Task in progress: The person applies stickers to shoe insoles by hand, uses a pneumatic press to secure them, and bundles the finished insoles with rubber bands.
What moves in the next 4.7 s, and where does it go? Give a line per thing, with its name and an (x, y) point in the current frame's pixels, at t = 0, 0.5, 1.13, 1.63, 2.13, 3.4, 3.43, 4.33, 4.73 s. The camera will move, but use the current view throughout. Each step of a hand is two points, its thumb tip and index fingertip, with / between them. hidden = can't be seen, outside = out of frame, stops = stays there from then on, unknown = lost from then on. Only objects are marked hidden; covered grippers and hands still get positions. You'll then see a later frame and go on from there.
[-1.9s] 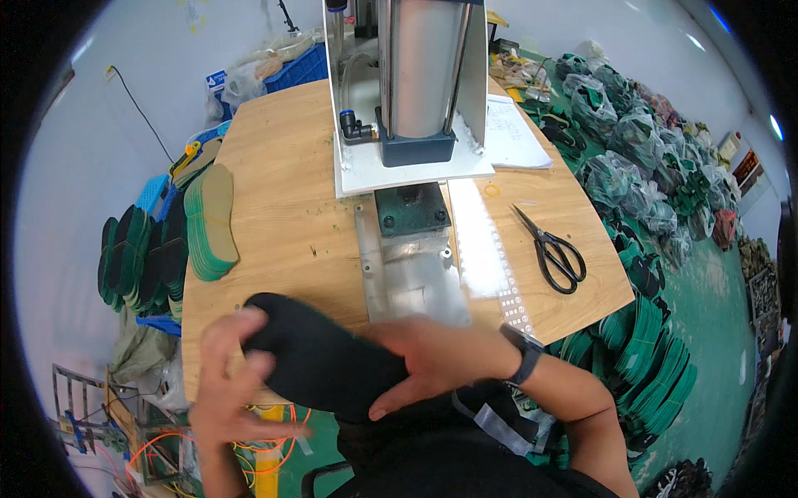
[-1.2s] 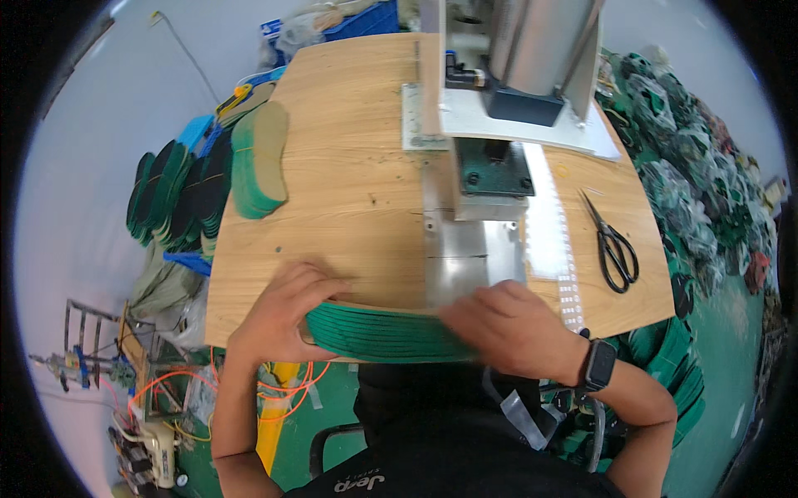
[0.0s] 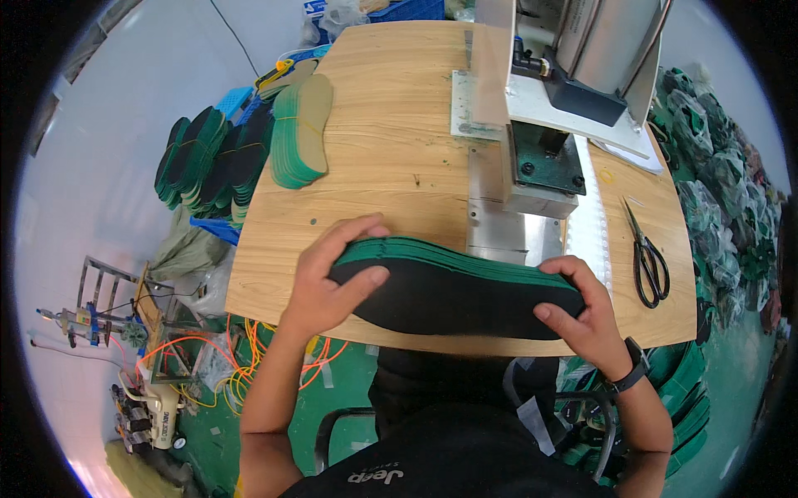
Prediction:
stack of black insoles with green edges: (455, 289) (457, 285) (455, 284) (452, 247) (451, 221) (458, 220) (458, 220) (449, 219) (450, 217)
clear strip of white logo stickers: (602, 274) (602, 274) (602, 274) (602, 274) (602, 274) (516, 387) (516, 389) (485, 269) (485, 267)
left hand: (381, 270)/(376, 225) (377, 318)/(377, 226) (371, 314)/(372, 213) (372, 279)/(358, 182) (373, 253)/(365, 162) (513, 304)/(521, 295) (509, 307)/(517, 298) (444, 199)/(450, 189) (451, 227)/(463, 200)
right hand: (538, 310)/(547, 274) (535, 339)/(553, 261) (536, 333)/(560, 260) (531, 274)/(547, 222) (529, 249)/(546, 212) (497, 432)/(495, 416) (496, 435)/(502, 412) (480, 261)/(469, 276) (491, 241)/(477, 258)

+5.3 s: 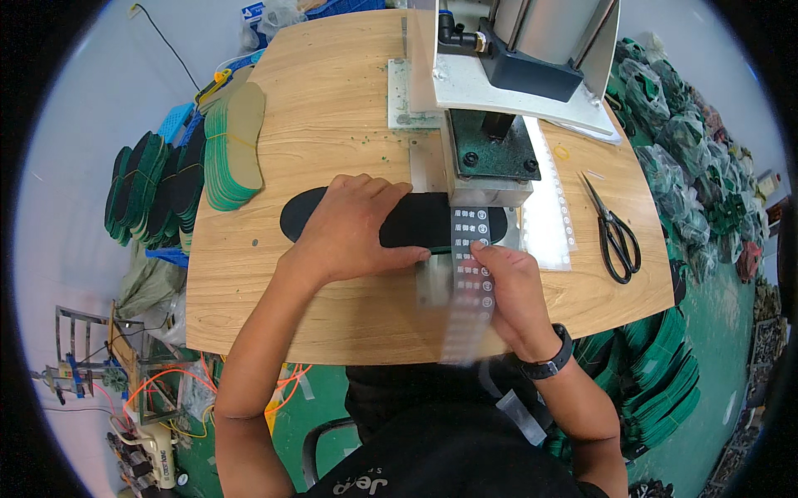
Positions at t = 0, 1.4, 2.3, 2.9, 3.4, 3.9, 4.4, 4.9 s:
clear strip of white logo stickers: (470, 276) (497, 279) (484, 274) (477, 276) (478, 279) (486, 273) (479, 282) (514, 285)
left hand: (415, 254)/(405, 189) (408, 238)/(399, 210) (371, 223)/(374, 215) (375, 225)/(387, 206) (414, 250)/(409, 185) (416, 247)/(409, 186) (417, 244)/(408, 187) (405, 238)/(409, 181)
right hand: (477, 241)/(465, 257) (508, 245)/(500, 257) (493, 237)/(486, 254) (484, 234)/(477, 253) (499, 228)/(479, 251) (491, 238)/(483, 261) (484, 239)/(476, 262) (531, 230)/(518, 247)

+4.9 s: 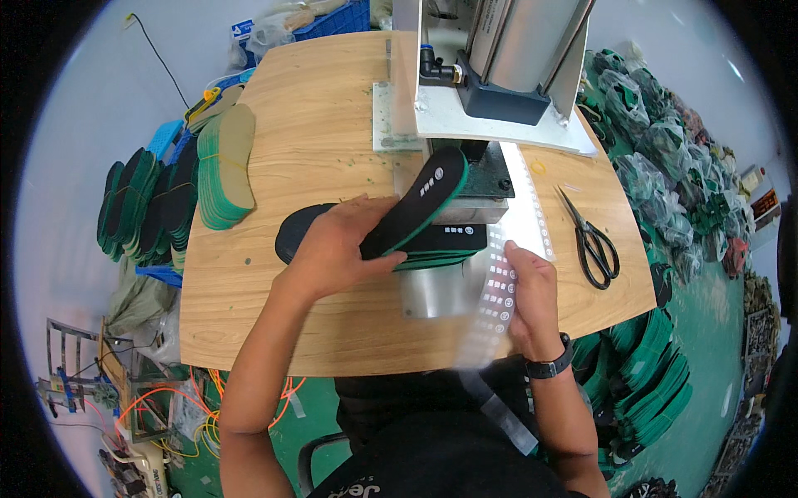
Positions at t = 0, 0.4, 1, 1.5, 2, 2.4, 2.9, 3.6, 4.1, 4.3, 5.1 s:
stack of black insoles with green edges: (389, 234) (384, 237) (384, 239) (387, 234) (386, 237) (374, 236) (381, 233) (384, 238) (369, 236) (369, 238) (385, 235)
clear strip of white logo stickers: (495, 296) (473, 294) (461, 290) (461, 295) (484, 300) (457, 290) (458, 294) (493, 296) (456, 290) stops
left hand: (390, 255)/(393, 202) (370, 221)/(372, 199) (375, 204)/(369, 213) (404, 262)/(398, 198) (379, 241)/(380, 207) (348, 219)/(350, 219) (384, 245)/(381, 199) (391, 256)/(385, 209) (348, 220)/(348, 208) (347, 219)/(347, 214) (394, 262)/(385, 201)
right hand: (508, 244)/(496, 261) (481, 245)/(470, 262) (464, 249)/(459, 273) (470, 249)/(460, 270) (494, 248)/(484, 261) (463, 253)/(457, 274) (464, 253)/(455, 276) (510, 252)/(497, 261) (463, 253)/(458, 277) (461, 252)/(456, 277) (467, 256)/(461, 274)

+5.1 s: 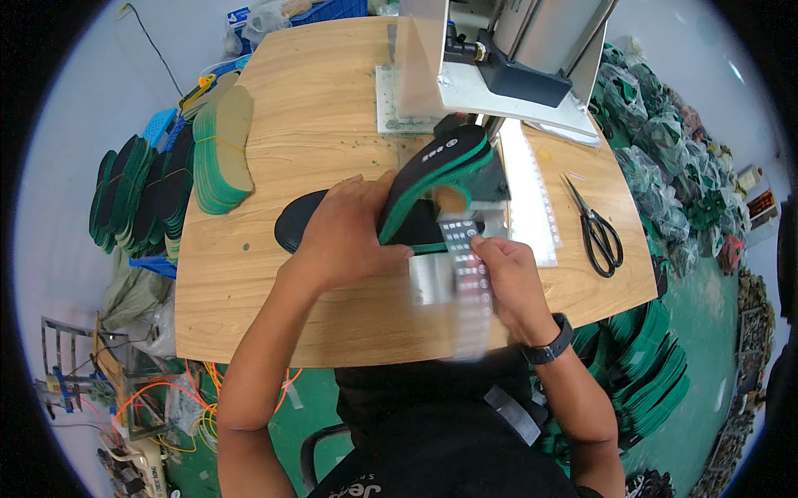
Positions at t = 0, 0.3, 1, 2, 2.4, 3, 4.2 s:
left hand: (403, 246)/(394, 182) (375, 210)/(373, 196) (365, 207)/(363, 197) (365, 217)/(370, 178) (362, 211)/(362, 185) (384, 236)/(384, 175) (390, 248)/(381, 175)
right hand: (477, 241)/(470, 260) (487, 247)/(478, 265) (471, 234)/(463, 259) (481, 243)/(475, 262) (465, 244)/(468, 270) (467, 244)/(466, 270) (467, 253)/(469, 277)

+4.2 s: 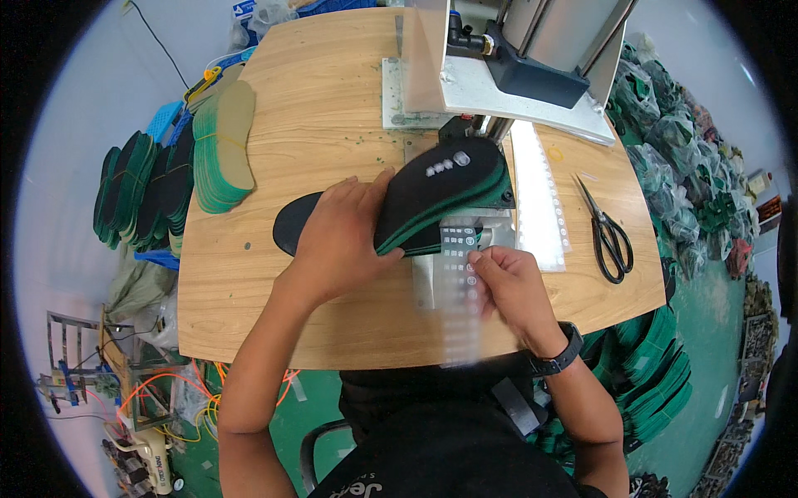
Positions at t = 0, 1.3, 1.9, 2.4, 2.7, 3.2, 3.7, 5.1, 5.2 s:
stack of black insoles with green edges: (397, 222) (371, 212) (393, 220) (383, 213) (363, 210) (370, 211) (393, 218) (387, 217) (387, 217)
clear strip of white logo stickers: (460, 284) (462, 276) (463, 282) (478, 282) (462, 280) (462, 283) (461, 287) (471, 284) (476, 284)
left hand: (394, 249)/(384, 172) (349, 211)/(347, 174) (389, 250)/(387, 167) (379, 234)/(383, 168) (347, 211)/(339, 175) (350, 214)/(344, 166) (380, 254)/(382, 172) (387, 252)/(374, 169) (387, 253)/(373, 168)
right hand: (473, 255)/(474, 279) (472, 240)/(474, 266) (471, 240)/(472, 267) (496, 239)/(489, 258) (471, 239)/(472, 268) (467, 241)/(472, 273) (469, 242)/(473, 275) (482, 248)/(480, 268) (487, 246)/(483, 265)

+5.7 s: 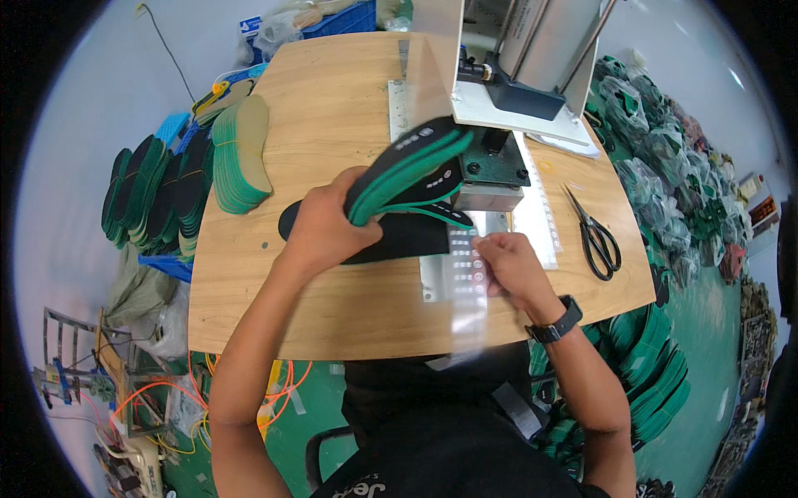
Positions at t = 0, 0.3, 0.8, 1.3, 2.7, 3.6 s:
stack of black insoles with green edges: (380, 212) (371, 209) (373, 210) (375, 207) (338, 304) (614, 206)
clear strip of white logo stickers: (468, 284) (462, 281) (463, 280) (463, 281) (570, 271) (570, 271)
banded bundle of tan insoles with green edges: (241, 153) (241, 153) (241, 153) (241, 153) (241, 153) (227, 177)
left hand: (372, 222)/(367, 177) (358, 211)/(356, 169) (361, 208)/(358, 170) (367, 212)/(363, 171) (307, 337)/(282, 274) (221, 185)/(219, 172)
right hand: (476, 238)/(474, 261) (467, 242)/(472, 270) (468, 241)/(474, 269) (474, 244)/(476, 270) (353, 337)/(349, 293) (616, 196)/(635, 170)

